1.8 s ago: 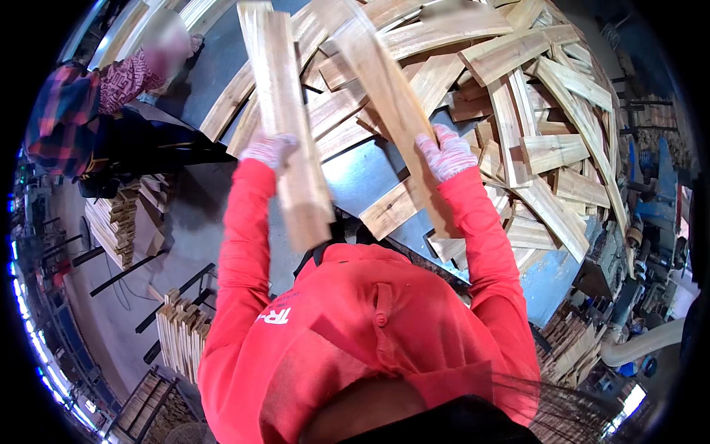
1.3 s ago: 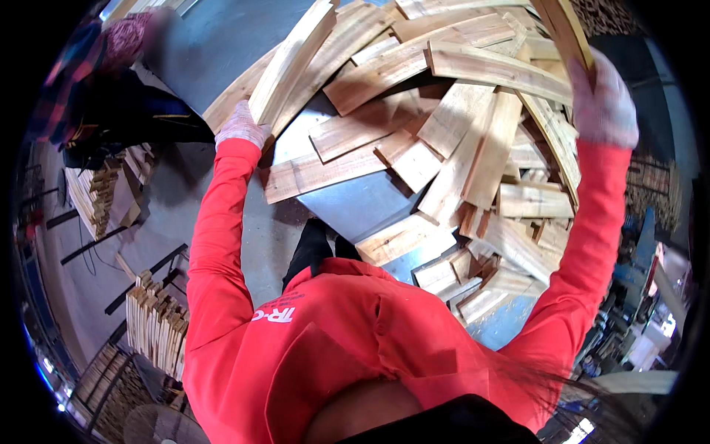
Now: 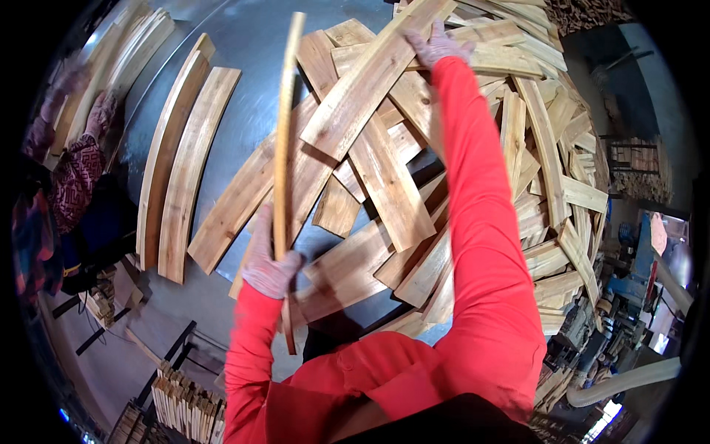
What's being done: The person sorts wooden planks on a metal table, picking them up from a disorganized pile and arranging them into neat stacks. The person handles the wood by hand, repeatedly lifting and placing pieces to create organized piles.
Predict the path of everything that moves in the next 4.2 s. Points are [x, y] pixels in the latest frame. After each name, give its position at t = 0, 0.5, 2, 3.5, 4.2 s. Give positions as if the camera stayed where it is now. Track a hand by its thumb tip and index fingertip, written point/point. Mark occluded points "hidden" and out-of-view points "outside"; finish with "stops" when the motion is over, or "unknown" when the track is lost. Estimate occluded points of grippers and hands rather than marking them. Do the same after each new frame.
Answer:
bundle of tan wooden planks: [284, 178] [303, 219] [304, 279] [290, 276] [240, 304]
wide pale wooden plank: [372, 78] [472, 162] hidden hidden hidden
light wooden planks: hidden hidden [388, 268] [498, 275] hidden
left hand: [294, 252]/[270, 206] [291, 195]/[286, 176] [302, 267]/[291, 244] [289, 304]/[277, 278] [265, 352]/[234, 333]
right hand: [401, 36]/[432, 21] [477, 230]/[508, 189] [400, 299]/[395, 275] [477, 316]/[482, 280] [498, 231]/[520, 217]

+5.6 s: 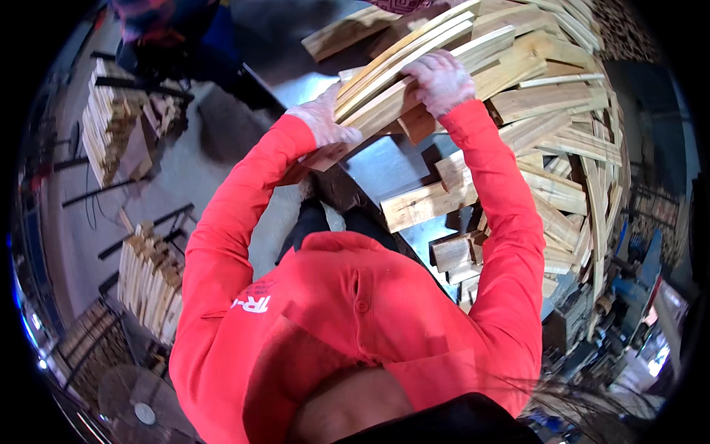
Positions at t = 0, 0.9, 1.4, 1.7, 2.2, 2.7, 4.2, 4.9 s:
bundle of tan wooden planks: [383, 91] [117, 238] [64, 183] [82, 175] [83, 180] [83, 180] hidden hidden
left hand: [357, 129]/[341, 91] [147, 263]/[150, 246] [80, 185]/[77, 193] [96, 175]/[93, 185] [101, 157]/[96, 166] [104, 145]/[100, 149] [418, 211]/[429, 196] [531, 295]/[535, 264]
right hand: [415, 88]/[407, 68] [225, 190]/[209, 192] [142, 167]/[137, 166] [147, 165]/[148, 162] [139, 164]/[143, 160] [144, 173]/[148, 168] [512, 268]/[527, 268] [558, 296]/[561, 288]

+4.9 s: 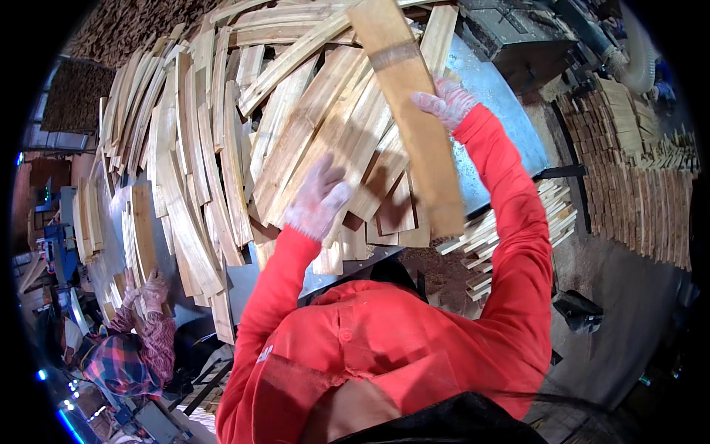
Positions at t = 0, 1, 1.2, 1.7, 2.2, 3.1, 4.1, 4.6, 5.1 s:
brown plank with a dark band: [413, 111] [335, 202] [368, 240] [531, 264] [551, 250] hidden hidden hidden hidden
bundle of long pale planks: hidden hidden hidden hidden hidden [403, 213] [233, 231] [205, 245] [229, 238]
yellowish wooden plank: hidden hidden hidden hidden hidden hidden [172, 127] [160, 143] [179, 231]
left hand: [347, 190]/[334, 161] [339, 197]/[344, 195] [363, 239]/[367, 234] [380, 143]/[361, 109] [357, 184]/[342, 137] [326, 279]/[333, 270] [263, 286]/[256, 272] [227, 268]/[227, 260] [240, 250]/[235, 247]
right hand: [412, 98]/[413, 84] [379, 253]/[386, 235] [433, 268]/[455, 248] [516, 309]/[519, 304] [523, 265]/[523, 267] [424, 162]/[431, 140] [221, 128]/[212, 95] [199, 134]/[189, 126] [173, 219]/[187, 190]

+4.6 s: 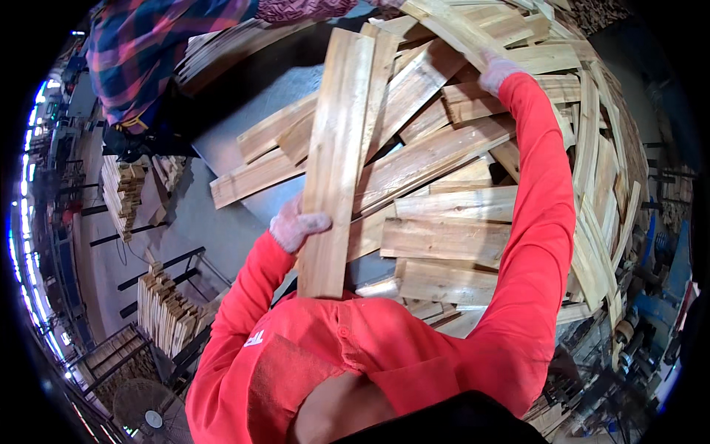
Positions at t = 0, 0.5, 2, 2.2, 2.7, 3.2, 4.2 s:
bundle of long pale planks: [335, 161] [349, 170] [296, 161] [271, 147] [252, 110] [248, 91] hidden
yellowish wooden plank: [455, 31] [336, 106] hidden hidden hidden hidden hidden
bundle of knotty planks: hidden hidden [483, 197] [466, 180] [458, 128] [508, 32] [373, 36]
left hand: [327, 224]/[330, 200] [344, 198]/[339, 177] [277, 173]/[292, 159] [250, 174]/[259, 151] [222, 155]/[213, 126] [253, 135]/[245, 126] outside
right hand: [471, 83]/[472, 58] [343, 76]/[387, 78] [443, 222]/[489, 204] [424, 191]/[475, 176] [414, 179]/[465, 166] [485, 51]/[528, 41] [343, 80]/[402, 44]

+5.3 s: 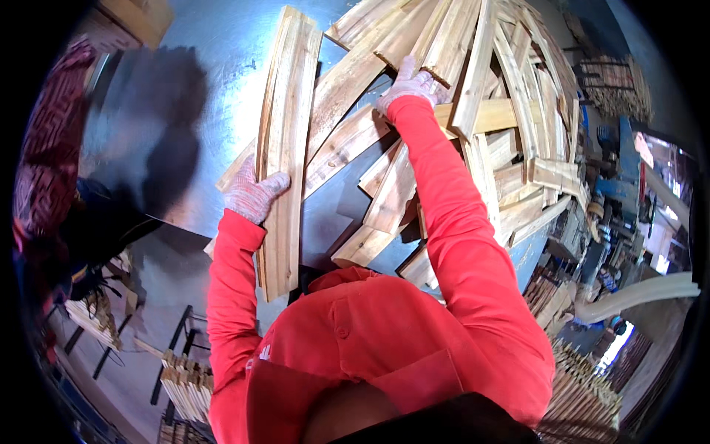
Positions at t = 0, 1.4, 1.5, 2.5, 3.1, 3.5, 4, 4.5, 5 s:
bundle of knotty planks: [284, 147] [207, 130] [211, 138] [368, 162] [258, 200] [187, 141] [145, 237] [118, 356] [69, 293]
left hand: [286, 175]/[276, 151] [201, 140]/[195, 129] [206, 138]/[203, 127] [328, 122]/[337, 125] [263, 142]/[233, 97] [193, 158]/[160, 133] [166, 272]/[133, 265] [116, 355]/[121, 366] [70, 287]/[74, 298]
right hand: [388, 92]/[417, 64] [398, 117]/[370, 97] [389, 112]/[370, 97] [364, 285]/[341, 292] [399, 213]/[398, 184] [367, 185]/[406, 146] [342, 195]/[362, 157] [202, 287]/[175, 277] [163, 311]/[153, 301]

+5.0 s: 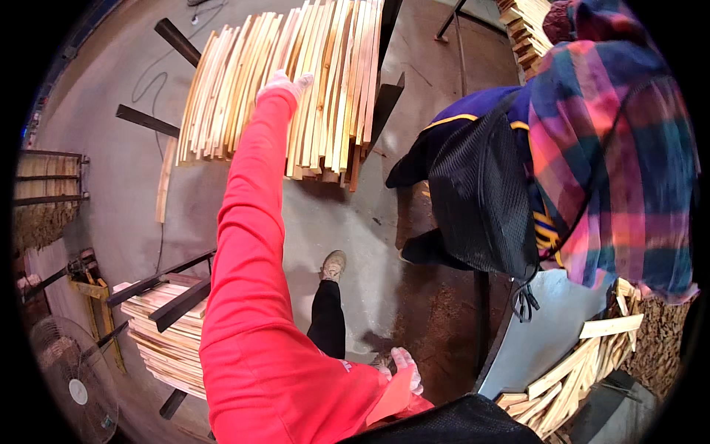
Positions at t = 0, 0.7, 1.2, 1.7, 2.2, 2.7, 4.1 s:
long pinkish wooden plank: hidden [523, 426] [483, 434] [481, 441] [489, 438] [494, 430] [498, 439]
pale streaked plank: hidden hidden outside outside [474, 443] [524, 403] [528, 420]
cream wooden plank: hidden hidden hidden hidden outside [491, 410] hidden
tan wooden plank: hidden hidden hidden hidden [532, 438] [531, 423] [537, 412]
left hand: [309, 76]/[275, 72] [416, 392]/[423, 376] [489, 420]/[483, 412] [480, 434]/[478, 427] [472, 438]/[474, 427] [481, 418]/[481, 415] [500, 429]/[500, 420]
right hand: [385, 364]/[396, 352] [486, 431]/[498, 435] [476, 442]/[484, 428] outside outside outside [509, 433]/[521, 431]

